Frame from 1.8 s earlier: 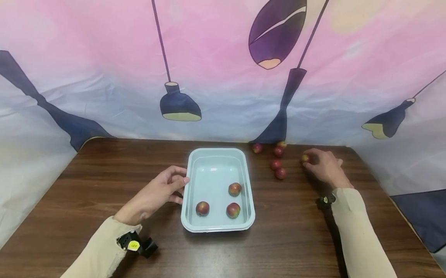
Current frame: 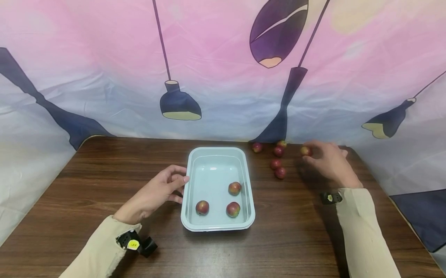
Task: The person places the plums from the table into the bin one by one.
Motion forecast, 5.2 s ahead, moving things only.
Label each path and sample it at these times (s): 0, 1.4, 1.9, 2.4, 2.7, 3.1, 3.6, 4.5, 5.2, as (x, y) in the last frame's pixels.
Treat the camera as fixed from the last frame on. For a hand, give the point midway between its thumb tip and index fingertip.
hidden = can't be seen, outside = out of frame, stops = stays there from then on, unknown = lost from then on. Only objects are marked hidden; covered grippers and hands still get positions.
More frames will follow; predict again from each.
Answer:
red and yellow plum: (306, 151) (297, 148) (294, 148) (291, 148) (289, 148) (286, 148) (281, 150) (271, 154) (261, 160)
right hand: (299, 152) (289, 150) (287, 150) (283, 150) (281, 150) (277, 151) (272, 152) (263, 156) (251, 161)

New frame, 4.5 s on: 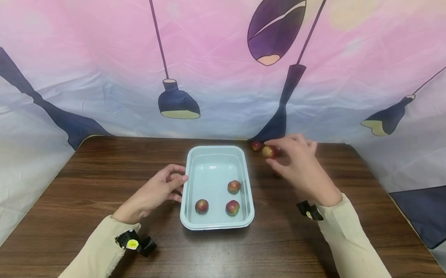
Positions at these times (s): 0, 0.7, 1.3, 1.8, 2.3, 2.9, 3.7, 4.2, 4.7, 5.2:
red and yellow plum: (269, 152) (259, 158) (249, 168) (240, 176) (220, 213) stops
right hand: (262, 154) (250, 160) (240, 171) (233, 180) (233, 178) (244, 165) (258, 157) (263, 157) (267, 157) (269, 158)

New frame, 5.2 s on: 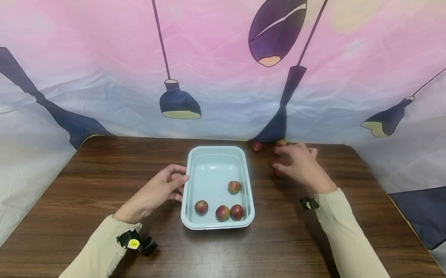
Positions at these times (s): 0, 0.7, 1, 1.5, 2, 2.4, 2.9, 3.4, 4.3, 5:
dark red plum: (279, 172) (279, 172) (279, 172) (280, 170) (279, 171) (280, 170) (279, 168) (277, 166) (276, 164) (273, 162)
right hand: (269, 159) (272, 166) (271, 168) (271, 170) (272, 174) (273, 173) (272, 170) (269, 168) (266, 167) (263, 165)

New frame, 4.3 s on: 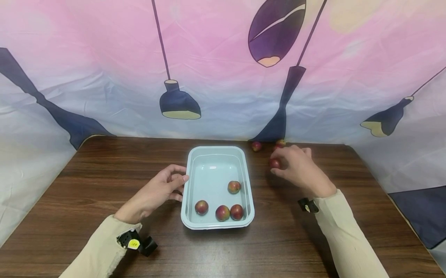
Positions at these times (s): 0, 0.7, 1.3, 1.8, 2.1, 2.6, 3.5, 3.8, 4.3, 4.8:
dark red plum: (275, 164) (272, 162) (269, 162) (263, 164) (261, 166) (259, 167) (253, 169) (248, 173) (244, 178) (241, 181)
right hand: (266, 167) (263, 165) (259, 165) (252, 167) (250, 170) (248, 171) (244, 173) (240, 177) (237, 183) (234, 185)

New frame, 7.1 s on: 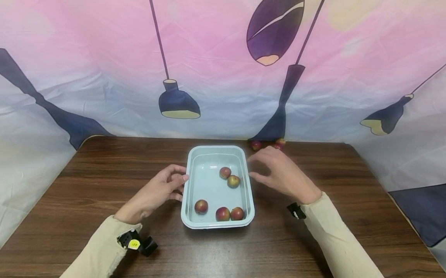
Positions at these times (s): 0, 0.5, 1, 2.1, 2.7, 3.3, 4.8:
right hand: (243, 170) (247, 166) (249, 165) (255, 160) (259, 159) (260, 158) (263, 157)

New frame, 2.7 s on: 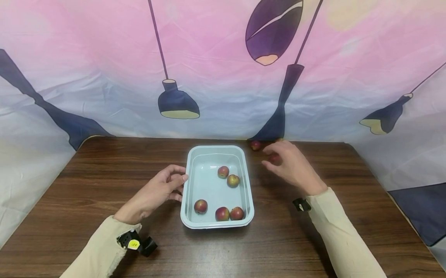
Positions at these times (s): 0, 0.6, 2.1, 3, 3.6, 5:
right hand: (258, 159) (260, 157) (263, 157) (265, 156) (267, 156) (268, 163)

